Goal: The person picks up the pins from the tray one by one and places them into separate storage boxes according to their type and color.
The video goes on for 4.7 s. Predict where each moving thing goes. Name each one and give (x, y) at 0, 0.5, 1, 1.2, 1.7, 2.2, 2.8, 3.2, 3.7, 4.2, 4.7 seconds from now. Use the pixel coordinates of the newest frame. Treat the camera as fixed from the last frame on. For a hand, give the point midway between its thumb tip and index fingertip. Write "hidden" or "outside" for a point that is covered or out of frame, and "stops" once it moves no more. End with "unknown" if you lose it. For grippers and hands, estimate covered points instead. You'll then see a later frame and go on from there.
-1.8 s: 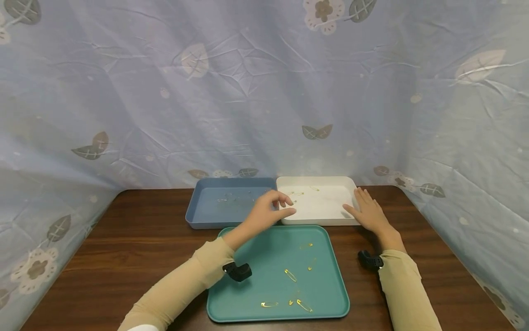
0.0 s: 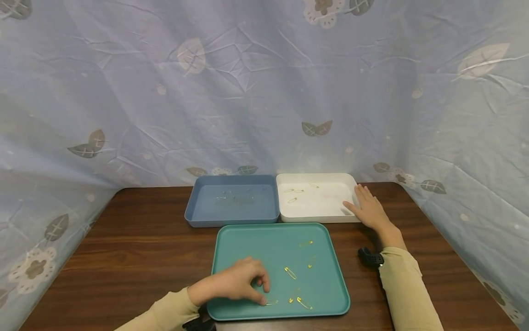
gold safety pin: (271, 303) (268, 302) (265, 298) (265, 293) (270, 277) (279, 255) (288, 228) (295, 212) (306, 194) (313, 183) (315, 179)
left hand: (265, 297) (262, 300) (258, 296) (258, 293) (264, 275) (273, 253) (283, 226) (290, 212) (301, 194) (308, 181) (312, 174)

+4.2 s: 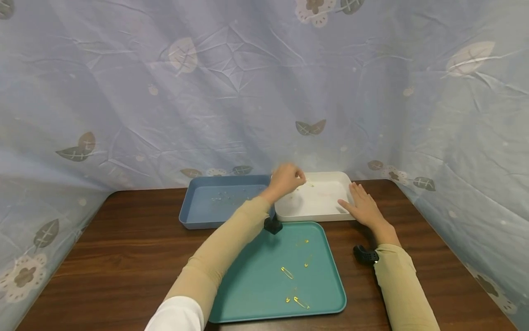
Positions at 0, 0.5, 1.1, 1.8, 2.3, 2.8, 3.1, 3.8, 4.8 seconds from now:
gold safety pin: (308, 182) (310, 178) (313, 197) stops
left hand: (302, 180) (307, 173) (310, 168) (313, 173) (311, 182) (306, 202) (301, 218) (291, 244) (282, 269)

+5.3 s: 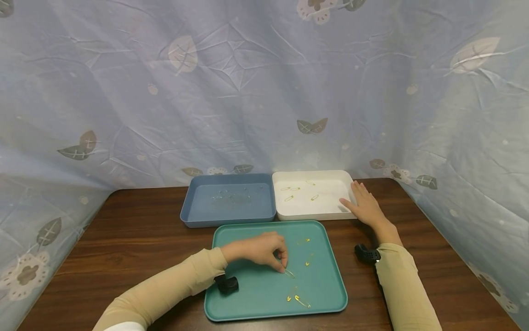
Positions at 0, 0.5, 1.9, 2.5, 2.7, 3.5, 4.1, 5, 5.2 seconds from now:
gold safety pin: (289, 272) (293, 267) (313, 190) (315, 176) (314, 174) (306, 182) stops
left hand: (283, 269) (286, 263) (309, 188) (312, 173) (312, 171) (308, 168) (302, 173) (300, 188) (301, 196)

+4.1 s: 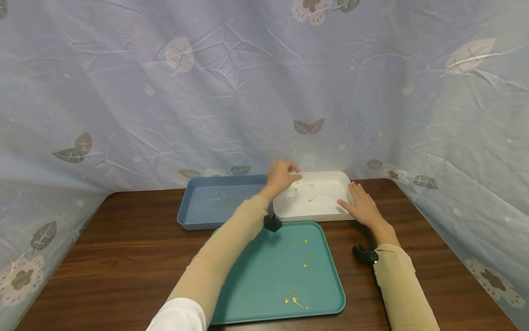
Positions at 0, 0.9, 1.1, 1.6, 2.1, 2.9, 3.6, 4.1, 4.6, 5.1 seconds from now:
gold safety pin: (301, 243) (301, 243) (301, 243) (301, 243) (301, 243) (301, 244) (304, 244) (308, 242) (310, 234) (311, 216)
left hand: (300, 174) (297, 189) (298, 197) (298, 216) (300, 236) (296, 245) (296, 246) (302, 242) (306, 234) (303, 216)

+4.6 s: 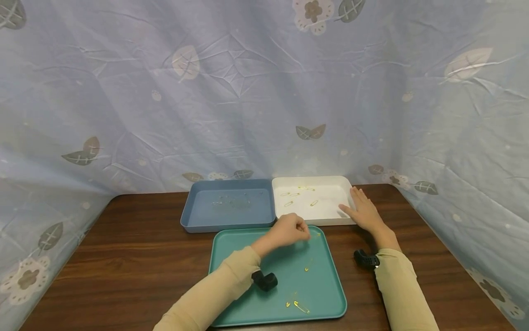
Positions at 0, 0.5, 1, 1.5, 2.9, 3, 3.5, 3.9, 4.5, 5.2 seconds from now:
gold safety pin: (312, 237) (312, 219) (308, 205) (305, 188) hidden hidden hidden hidden hidden hidden
left hand: (308, 237) (304, 219) (302, 208) (300, 189) (307, 177) (307, 178) (307, 183) (304, 190) (298, 200) (304, 218)

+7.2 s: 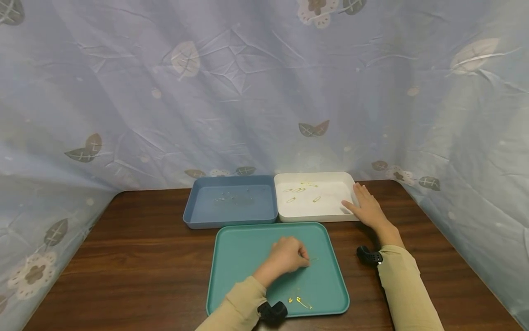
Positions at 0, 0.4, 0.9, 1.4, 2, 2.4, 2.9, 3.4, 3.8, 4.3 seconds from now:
gold safety pin: (312, 260) (307, 258) (304, 246) (304, 228) (308, 208) (312, 198) hidden hidden hidden hidden
left hand: (307, 262) (300, 259) (294, 244) (297, 228) (303, 209) (307, 198) (314, 188) (318, 179) (321, 174) (324, 172)

